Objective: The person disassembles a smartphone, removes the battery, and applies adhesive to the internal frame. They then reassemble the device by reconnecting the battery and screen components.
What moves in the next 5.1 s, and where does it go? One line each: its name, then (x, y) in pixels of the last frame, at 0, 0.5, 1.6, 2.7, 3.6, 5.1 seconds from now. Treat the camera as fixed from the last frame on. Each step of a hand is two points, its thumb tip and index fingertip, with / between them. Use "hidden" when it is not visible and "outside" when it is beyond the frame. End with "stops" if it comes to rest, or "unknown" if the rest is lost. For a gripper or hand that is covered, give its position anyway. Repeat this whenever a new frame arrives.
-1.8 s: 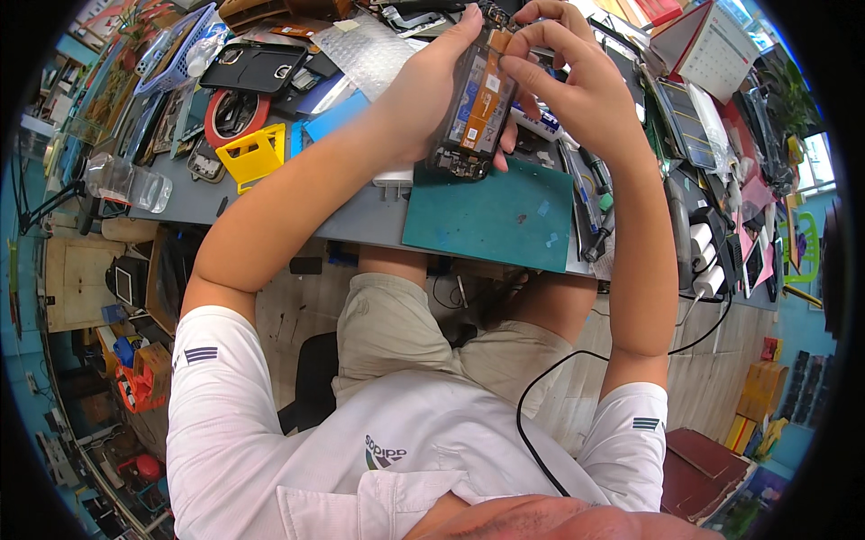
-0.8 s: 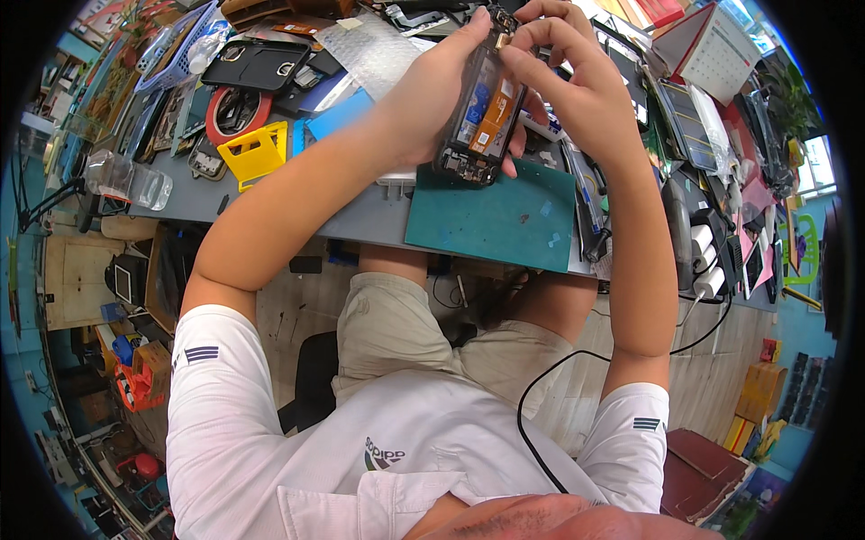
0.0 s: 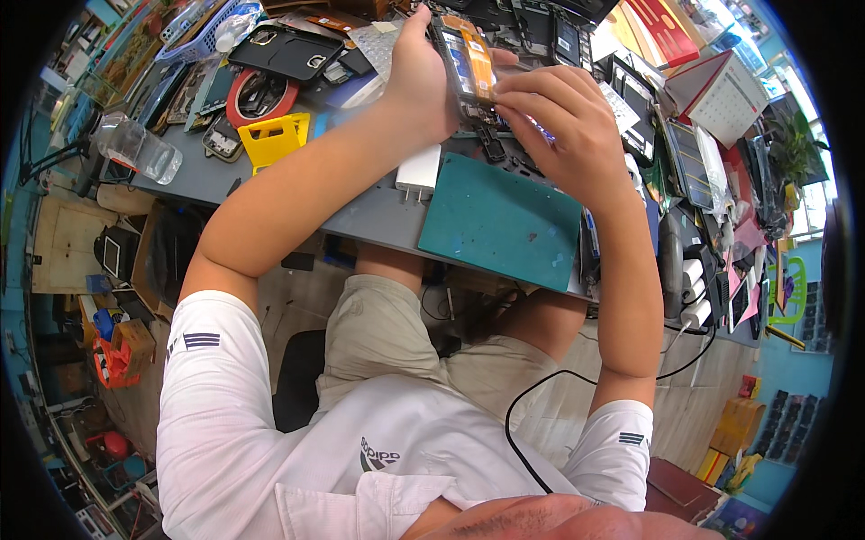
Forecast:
black phone body frame: (464, 65) (467, 67) (515, 131) (515, 131) (537, 118) (559, 115)
phone screen with orange flex cable: (474, 62) (477, 64) (528, 136) (528, 137) (533, 122) (545, 121)
left hand: (422, 3)/(485, 22) (428, 6)/(486, 27) (526, 47)/(575, 114) (528, 51)/(578, 112) (544, 44)/(545, 45) (546, 90)/(554, 15)
right hand: (510, 112)/(512, 100) (510, 121)/(512, 109) (568, 52)/(565, 41) (575, 63)/(559, 53) (554, 95)/(555, 16) (572, 132)/(551, 25)

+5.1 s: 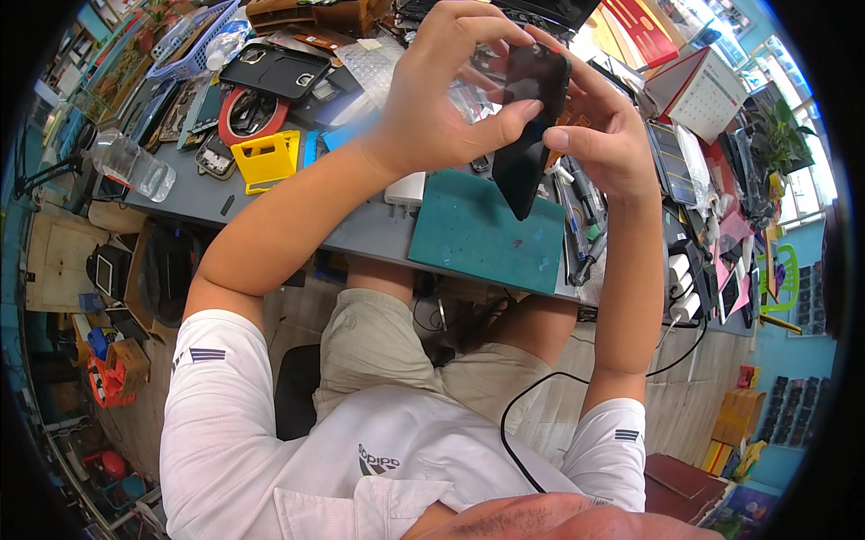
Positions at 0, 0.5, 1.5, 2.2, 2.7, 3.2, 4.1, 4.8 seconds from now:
black phone body frame: (539, 124) (532, 129) (532, 120) (537, 116) (537, 123) (545, 119) (553, 109) (577, 103)
phone screen with orange flex cable: (526, 131) (519, 137) (528, 116) (520, 105) (499, 96) (479, 74) (447, 50) (450, 54)
left hand: (526, 101)/(531, 29) (529, 119)/(519, 39) (522, 89)/(513, 23) (514, 72)/(513, 5) (475, 43)/(494, 11) (467, 18)/outside outside (428, 1)/(478, 8)
right hand: (551, 140)/(530, 38) (541, 154)/(517, 52) (541, 110)/(542, 29) (545, 98)/(555, 24) (550, 99)/(550, 30) (555, 98)/(556, 30) (576, 95)/(549, 40) (629, 66)/(556, 41)

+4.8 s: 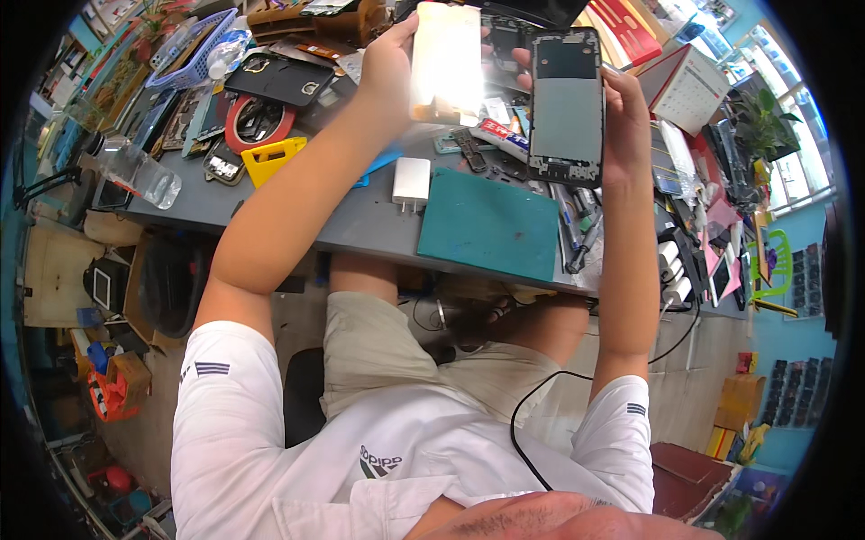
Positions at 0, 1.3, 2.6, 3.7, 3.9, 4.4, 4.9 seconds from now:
black phone body frame: (565, 105) (516, 226) (501, 233) stops
phone screen with orange flex cable: (447, 63) (445, 103) (436, 122) (450, 92) stops
white, blue and red glue tube: (504, 136) (504, 136) (504, 136) (596, 138) (606, 155) (633, 194) (596, 209)
small white glue cap: hidden hidden hidden hidden hidden (494, 105) (476, 86)
left hand: (426, 13)/(471, 20) (451, 55)/(453, 41) (424, 68)/(429, 45) (571, 154)/(563, 144) (547, 157)/(541, 149) (501, 90)/(490, 101) (484, 67)/(485, 94)
right hand: (611, 69)/(544, 49) (503, 186)/(500, 174) (500, 205)/(517, 153) (619, 138)/(611, 108) (619, 146)/(597, 131) (631, 173)/(599, 151) (578, 178)/(560, 165)

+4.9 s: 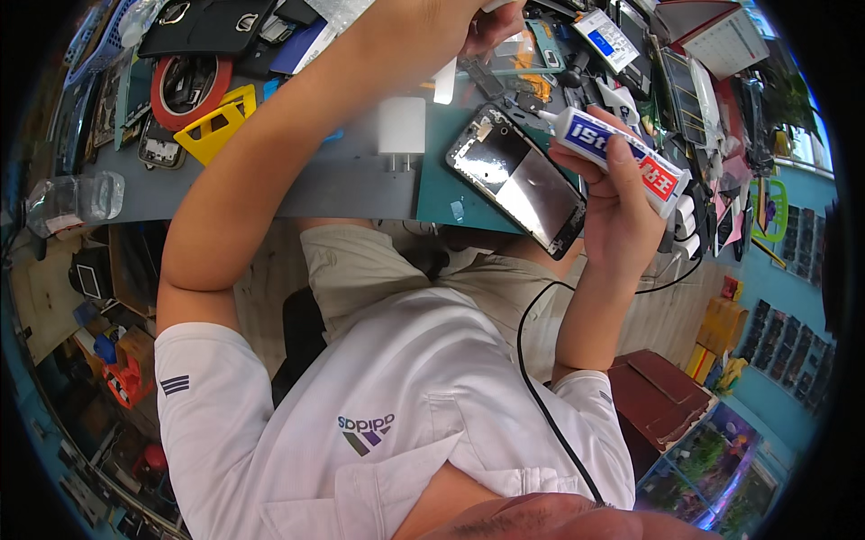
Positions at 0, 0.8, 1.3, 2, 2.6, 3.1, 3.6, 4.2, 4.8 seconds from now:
white, blue and red glue tube: (620, 157) (568, 148) (565, 150) (566, 144) (570, 139) (572, 136) (575, 137) (579, 143) (584, 151)
small white glue cap: (495, 5) hidden hidden hidden hidden hidden hidden (499, 70) (506, 78)
left hand: outside/(507, 17) (500, 49)/(509, 36) (496, 44)/(502, 41) (493, 54)/(493, 48) (493, 62)/(500, 47) (485, 69)/(504, 50) (494, 64)/(505, 52) (505, 129)/(490, 81) (499, 132)/(499, 74)
right hand: (618, 139)/(592, 110) (539, 130)/(540, 114) (534, 133)/(535, 119) (543, 122)/(539, 110) (550, 115)/(541, 104) (551, 111)/(546, 101) (555, 113)/(550, 99) (554, 119)/(554, 104) (561, 127)/(562, 114)

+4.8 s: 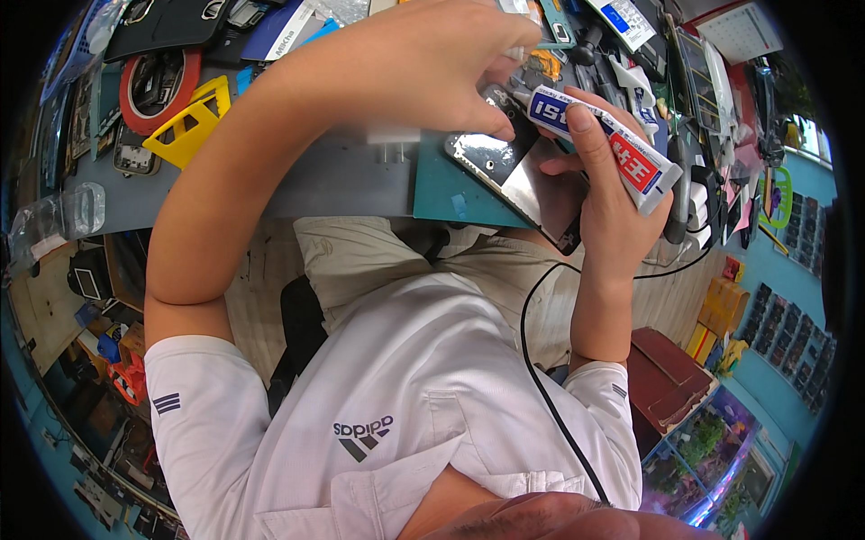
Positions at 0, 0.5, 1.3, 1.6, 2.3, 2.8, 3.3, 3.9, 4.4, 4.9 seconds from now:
white, blue and red glue tube: (603, 140) (610, 152) (627, 177) (631, 185) (639, 205) (644, 218) (651, 232) (653, 245) (654, 257) (635, 276)
left hand: (507, 116)/(506, 50) (512, 129)/(519, 55) (512, 134)/(495, 71) (510, 128)/(489, 64) (514, 134)/(501, 68) (515, 138)/(499, 72) stops
right hand: (578, 112)/(577, 97) (591, 123)/(584, 107) (610, 148)/(602, 132) (618, 155)/(609, 138) (629, 176)/(623, 158) (635, 193)/(631, 174) (644, 206)/(638, 189) (650, 221)/(644, 204) (646, 232)/(647, 215) (625, 245)/(638, 225)

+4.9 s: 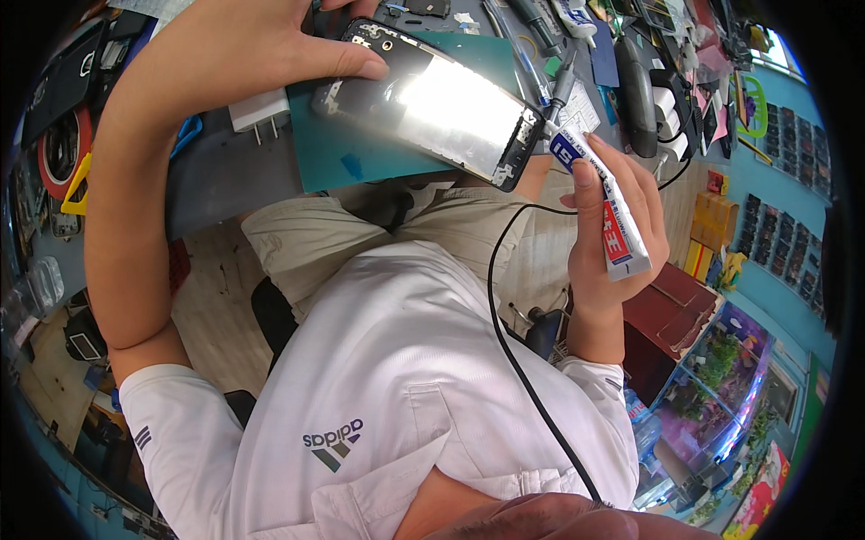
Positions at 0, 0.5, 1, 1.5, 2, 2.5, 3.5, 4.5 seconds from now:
white, blue and red glue tube: (603, 201) (597, 213) (595, 220) (590, 234) (585, 246) (579, 259) (589, 254) (623, 236)
right hand: (582, 167)/(593, 140) (566, 179)/(590, 154) (564, 187)/(587, 163) (559, 200)/(581, 177) (553, 212)/(575, 189) (544, 227)/(568, 205) (558, 227)/(567, 202) (619, 220)/(600, 176)

